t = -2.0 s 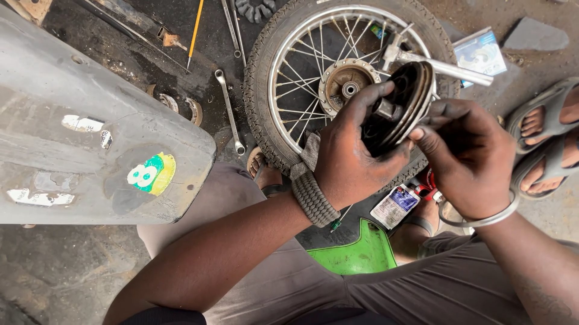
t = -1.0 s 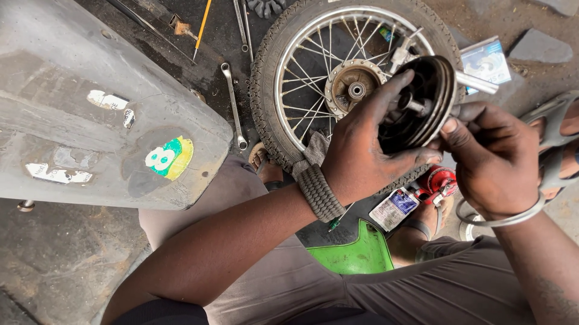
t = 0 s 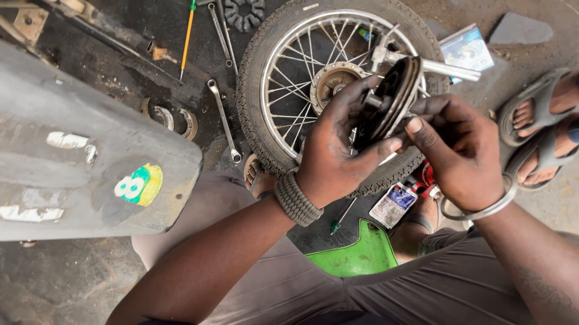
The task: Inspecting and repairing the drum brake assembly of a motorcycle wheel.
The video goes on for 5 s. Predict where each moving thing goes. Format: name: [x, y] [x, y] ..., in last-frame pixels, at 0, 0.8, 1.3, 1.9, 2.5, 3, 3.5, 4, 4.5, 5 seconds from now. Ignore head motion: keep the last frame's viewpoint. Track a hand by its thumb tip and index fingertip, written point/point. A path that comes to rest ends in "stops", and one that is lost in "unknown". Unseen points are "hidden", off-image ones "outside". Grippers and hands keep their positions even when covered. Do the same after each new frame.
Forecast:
round drum brake backing plate: [391, 104] [395, 104] [390, 98] [386, 103] [386, 130] [381, 126] [378, 129] [381, 135] [382, 137] [374, 135]
left hand: [400, 148]/[372, 82] [401, 151]/[379, 92] [396, 152]/[374, 91] [401, 155]/[369, 91] [393, 208]/[379, 81] [394, 196]/[378, 76] [391, 196]/[377, 82] [387, 196]/[382, 93] [387, 202]/[389, 103] [385, 202]/[377, 96]
right hand: [415, 122]/[416, 119] [431, 106]/[413, 103] [419, 124]/[409, 126] [410, 119]/[419, 119] [418, 138]/[425, 134] [413, 144]/[413, 132] [412, 138]/[399, 147] [413, 141]/[392, 135] [411, 138]/[390, 139] [407, 156]/[407, 141]

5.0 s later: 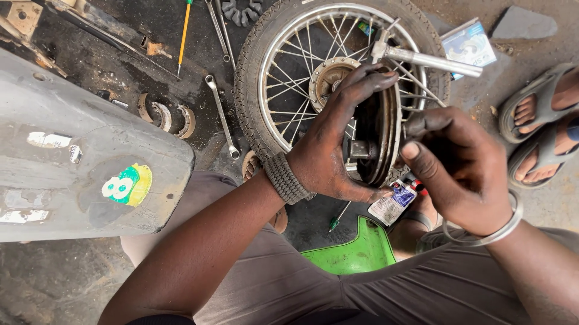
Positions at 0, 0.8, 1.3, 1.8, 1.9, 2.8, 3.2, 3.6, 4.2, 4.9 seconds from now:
round drum brake backing plate: [378, 129] [375, 126] [376, 124] [382, 127] [382, 127] [379, 123] [383, 128] [383, 137] [377, 146] [343, 87]
grey cloth rag: [299, 142] [299, 142] [299, 142] [299, 142] [299, 142] [299, 142] [299, 142] [299, 142] [299, 142] [303, 169]
left hand: [388, 197]/[382, 88] [388, 192]/[371, 79] [389, 190]/[374, 80] [388, 193]/[383, 89] [387, 193]/[385, 89] [390, 185]/[373, 78] [376, 181]/[369, 66] [353, 171]/[370, 66] [348, 212]/[371, 78] [307, 137]/[315, 19]
right hand: [411, 151]/[411, 136] [406, 151]/[414, 142] [410, 150]/[413, 147] [414, 144]/[407, 133] [414, 145]/[410, 136] [410, 151]/[416, 140] [420, 142]/[429, 131] [424, 145]/[427, 126] [412, 160]/[404, 152] [328, 184]/[323, 172]

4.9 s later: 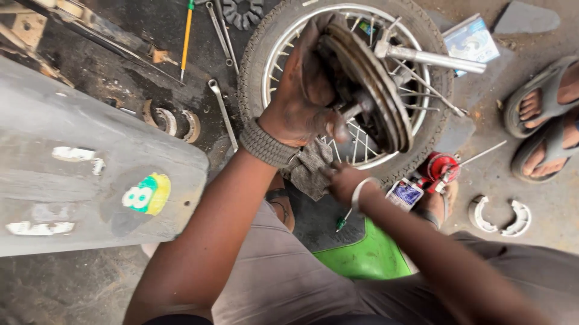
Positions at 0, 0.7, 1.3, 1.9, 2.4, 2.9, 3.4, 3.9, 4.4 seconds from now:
round drum brake backing plate: [366, 88] [336, 59] [347, 61] [350, 67] [332, 60] [303, 64] [317, 53] [307, 47] [316, 44]
smartphone with printed case: [404, 195] [404, 195] [398, 195] [395, 204] [401, 201] stops
left hand: [332, 139]/[335, 21] [305, 97]/[299, 2] [307, 92]/[318, 6] [312, 95]/[309, 7] [295, 72]/[282, 6] [277, 80]/[266, 16] [278, 61]/[270, 6] [276, 55]/outside [284, 57]/outside
right hand: [336, 183]/[331, 172] [390, 132]/[395, 122] [385, 223]/[384, 214] [372, 214]/[377, 210] [338, 189]/[324, 178] [382, 167]/[383, 160] [466, 156]/[476, 154] [438, 172]/[441, 163] [407, 180]/[411, 170]

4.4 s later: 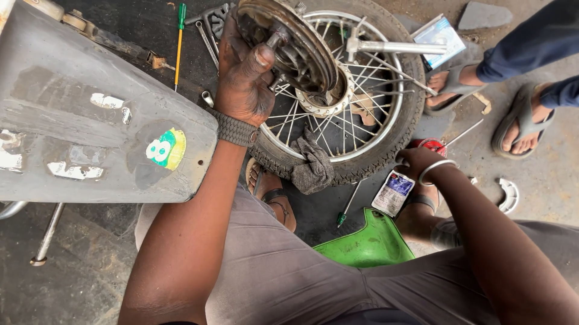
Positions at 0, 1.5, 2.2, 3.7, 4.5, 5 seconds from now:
round drum brake backing plate: [289, 47] [289, 46] [295, 36] [330, 69] [342, 80] [341, 78]
metal brake cam lever arm: hidden hidden [311, 149] [396, 77] [383, 64] [379, 57]
smartphone with printed case: [393, 193] [372, 181] [388, 182] stops
left hand: [264, 58]/[243, 8] [272, 58]/[261, 2] [267, 51]/[265, 1] [272, 28]/[321, 24] [296, 49]/[326, 38] [299, 47]/[326, 35]
right hand: [396, 170]/[398, 161] [382, 188]/[384, 183] [315, 153]/[317, 145] [405, 62]/[387, 51] [392, 60]/[375, 37] [388, 67]/[379, 41]

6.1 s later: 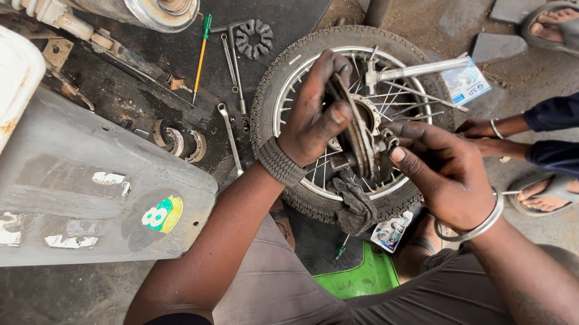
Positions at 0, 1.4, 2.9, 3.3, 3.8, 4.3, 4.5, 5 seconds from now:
round drum brake backing plate: [353, 126] [427, 153] [345, 127] [347, 119] [337, 112] [339, 111] stops
metal brake cam lever arm: [387, 152] hidden [368, 157] [368, 157] [393, 160] [386, 160] [395, 168] [400, 166]
left hand: [344, 110]/[342, 88] [435, 217]/[388, 80] [320, 85]/[364, 98] [336, 89]/[367, 91] [320, 77]/[351, 71] [317, 77]/[353, 65] [321, 75]/[352, 64] [324, 72]/[348, 59]
right hand: [396, 157]/[391, 131] [416, 133]/[390, 122] [367, 174]/[372, 151] [367, 174]/[376, 154] [396, 167]/[380, 132] [400, 157]/[378, 121] [407, 151]/[382, 124] [399, 163]/[384, 128]

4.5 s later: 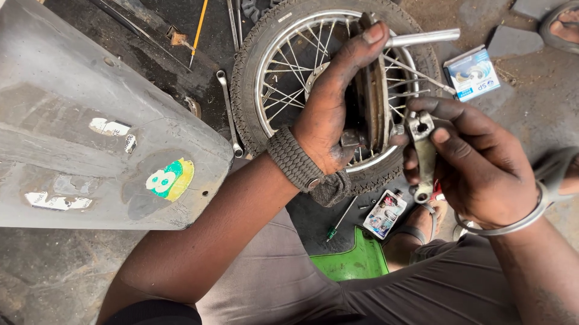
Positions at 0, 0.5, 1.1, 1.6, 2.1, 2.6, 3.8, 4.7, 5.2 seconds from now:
round drum brake backing plate: [373, 83] [371, 82] [373, 80] [376, 79] [381, 78] [384, 83] [377, 95] [380, 93] [386, 92]
metal brake cam lever arm: [422, 155] [429, 153] [429, 137] [425, 130] [413, 134] [412, 133] [409, 141] [408, 144] [414, 144]
left hand: [366, 39]/[390, 35] [371, 36]/[386, 29] [367, 33]/[385, 24] [367, 31]/[388, 33] [367, 38]/[389, 18] [376, 36]/[395, 28] [362, 42]/[387, 31] [346, 42]/[413, 59] [340, 44]/[415, 53]
right hand: [439, 138]/[414, 107] [430, 149]/[417, 111] [441, 118]/[421, 100] [444, 117]/[422, 87] [416, 132]/[411, 97] [416, 135]/[414, 105] [414, 145]/[414, 115] [416, 168]/[419, 128] [410, 172]/[431, 152]

